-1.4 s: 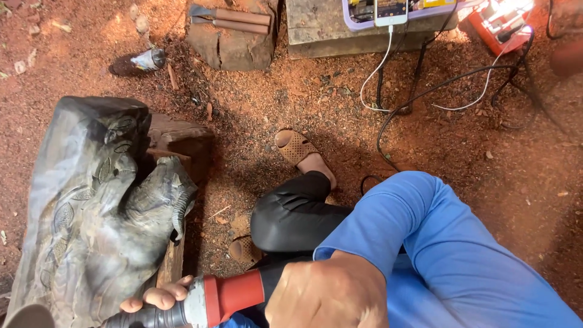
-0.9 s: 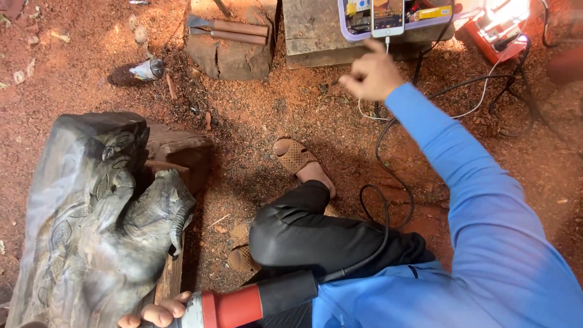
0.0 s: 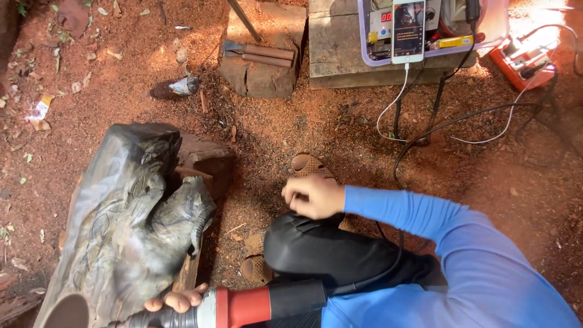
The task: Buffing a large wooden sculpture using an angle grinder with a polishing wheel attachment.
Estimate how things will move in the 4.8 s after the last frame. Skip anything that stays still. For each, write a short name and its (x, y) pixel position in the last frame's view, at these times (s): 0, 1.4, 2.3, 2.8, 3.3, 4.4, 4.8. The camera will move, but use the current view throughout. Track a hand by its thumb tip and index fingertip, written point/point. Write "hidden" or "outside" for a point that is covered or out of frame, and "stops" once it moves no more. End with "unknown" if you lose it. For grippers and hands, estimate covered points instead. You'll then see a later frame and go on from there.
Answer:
red and black grinder with polishing wheel: (237, 308) (235, 318) (200, 270) (193, 282) (184, 295) (210, 256) (200, 276)
left hand: outside/(155, 307) outside/(156, 319) (158, 223)/(162, 214) (138, 244)/(151, 231) (127, 251)/(146, 246) (159, 208)/(168, 207) (138, 239)/(152, 230)
right hand: (293, 203)/(293, 203) (295, 267)/(294, 263) (198, 304)/(178, 243) (194, 314)/(171, 252) outside/(188, 278) (244, 304)/(212, 238) (239, 320)/(197, 261)

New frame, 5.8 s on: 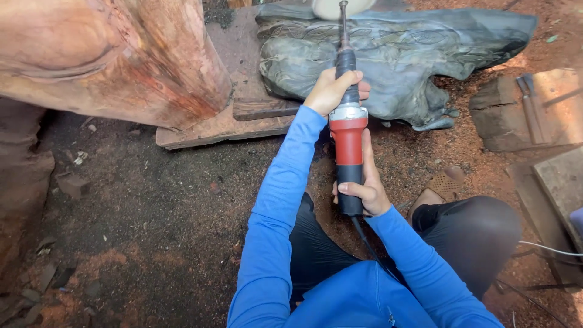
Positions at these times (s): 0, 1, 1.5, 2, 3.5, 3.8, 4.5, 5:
red and black grinder with polishing wheel: (349, 136) (297, 148) (271, 145) (249, 141) (248, 136) (254, 137) (269, 144) (271, 162)
left hand: (361, 73)/(359, 80) (300, 87)/(302, 91) (276, 85)/(275, 89) (246, 83)/(246, 86) (233, 82)/(239, 79) (242, 78)/(252, 75) (264, 85)/(270, 82) (277, 101)/(277, 103)
right hand: (341, 185)/(370, 128) (292, 199)/(313, 140) (263, 191)/(286, 138) (246, 186)/(262, 133) (255, 187)/(259, 127) (257, 189)/(267, 129) (268, 196)/(283, 136) (256, 214)/(287, 150)

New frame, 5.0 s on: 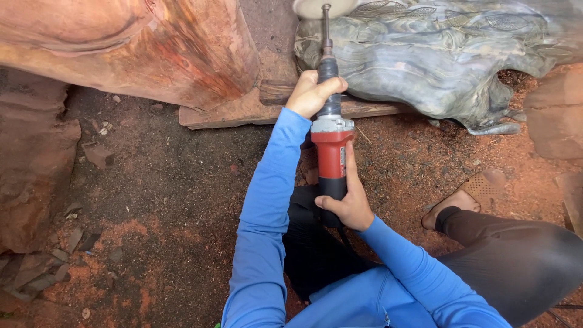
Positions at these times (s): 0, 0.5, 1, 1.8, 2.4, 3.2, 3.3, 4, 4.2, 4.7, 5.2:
red and black grinder with polishing wheel: (332, 149) (334, 149) (334, 149) (358, 157) (368, 160) (370, 157) (370, 157) (363, 152) (358, 148) (355, 151) (359, 160)
left hand: (348, 84)/(344, 86) (341, 83)/(337, 88) (326, 89)/(329, 81) (358, 95)/(352, 95) (364, 99)/(359, 102) (364, 94)/(360, 97) (365, 96)/(364, 97) (355, 90)/(356, 95) (349, 85)/(351, 91) (344, 90)/(344, 95) (348, 99)/(348, 107)
right hand: (311, 200)/(351, 138) (324, 202)/(350, 137) (330, 204)/(345, 137) (349, 209)/(371, 145) (364, 213)/(383, 148) (367, 211)/(385, 144) (365, 211)/(383, 144) (363, 204)/(376, 137) (360, 200)/(370, 132) (357, 204)/(366, 137) (364, 212)/(373, 143)

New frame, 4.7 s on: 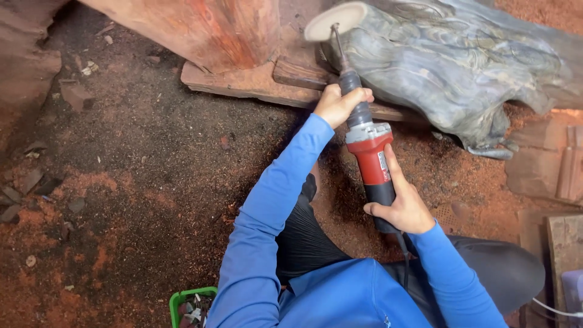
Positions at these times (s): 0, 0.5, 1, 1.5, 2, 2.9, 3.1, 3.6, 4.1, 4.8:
red and black grinder with polishing wheel: (372, 155) (374, 164) (347, 163) (347, 145) (378, 162) (408, 205) (402, 190) (441, 224) (455, 241) (375, 157)
left hand: (376, 91)/(372, 97) (378, 102)/(374, 110) (357, 103)/(350, 104) (350, 83)/(344, 89) (378, 96)/(372, 91) (401, 144)/(403, 126) (402, 125)/(400, 115) (452, 159)/(453, 151) (458, 177)/(461, 168) (358, 100)/(361, 85)
right hand: (364, 207)/(388, 143) (367, 216)/(391, 150) (331, 212)/(364, 154) (337, 194)/(361, 134) (369, 213)/(393, 148) (404, 260)/(428, 199) (392, 244)/(420, 180) (424, 276)/(461, 218) (443, 297)/(476, 236) (379, 209)/(389, 146)

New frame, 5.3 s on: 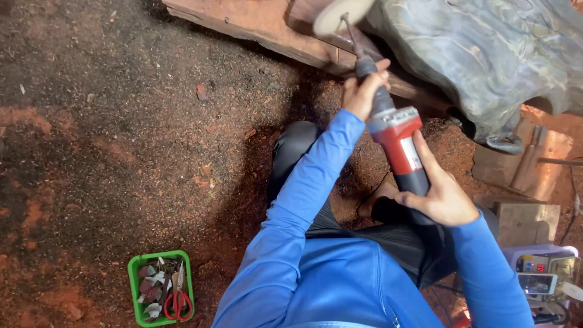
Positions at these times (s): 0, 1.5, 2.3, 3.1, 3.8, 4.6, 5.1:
red and black grinder with polishing wheel: (399, 144) (420, 145) (422, 132) (426, 150) (441, 185) (430, 176) (423, 156)
left hand: (385, 77)/(387, 62) (398, 82)/(408, 69) (394, 65)/(408, 57) (407, 79)/(420, 66) (425, 120)/(441, 107) (413, 111)/(427, 88) (404, 91)/(418, 77)
right hand: (403, 203)/(418, 132) (429, 207)/(439, 133) (437, 196)/(442, 119) (434, 215)/(447, 141) (444, 248)/(461, 179) (435, 234)/(446, 170) (429, 215)/(439, 149)

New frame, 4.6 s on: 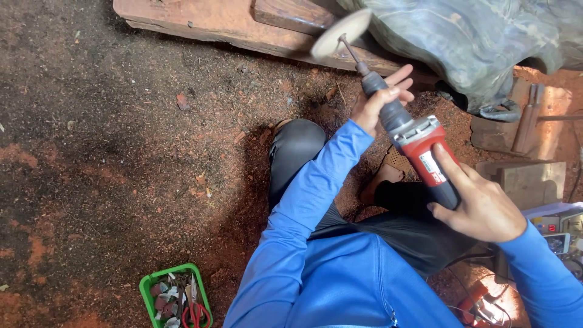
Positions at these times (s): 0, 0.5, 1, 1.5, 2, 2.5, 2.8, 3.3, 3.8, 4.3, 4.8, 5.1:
red and black grinder with polishing wheel: (425, 156) (414, 136) (417, 173) (402, 166) (457, 184) (474, 196) (480, 193) (488, 198) (493, 193) (468, 205) (465, 214) (491, 202)
left hand: (397, 92)/(406, 65) (384, 74)/(395, 56) (441, 107)/(435, 85) (409, 94)/(404, 82) (479, 113)/(473, 110) (499, 124)/(490, 121) (499, 125)/(486, 128) (506, 135)/(491, 128) (515, 129)/(496, 130) (487, 143)/(472, 133) (486, 155)/(473, 140) (522, 143)/(501, 137)
right hand: (440, 213)/(441, 146) (431, 195)/(429, 127) (396, 223)/(440, 162) (388, 218)/(422, 151) (430, 235)/(476, 172) (449, 248)/(497, 187) (457, 246)/(506, 186) (471, 253)/(514, 196) (474, 247)/(520, 190) (450, 261)/(488, 196) (446, 266)/(481, 206) (469, 252)/(518, 196)

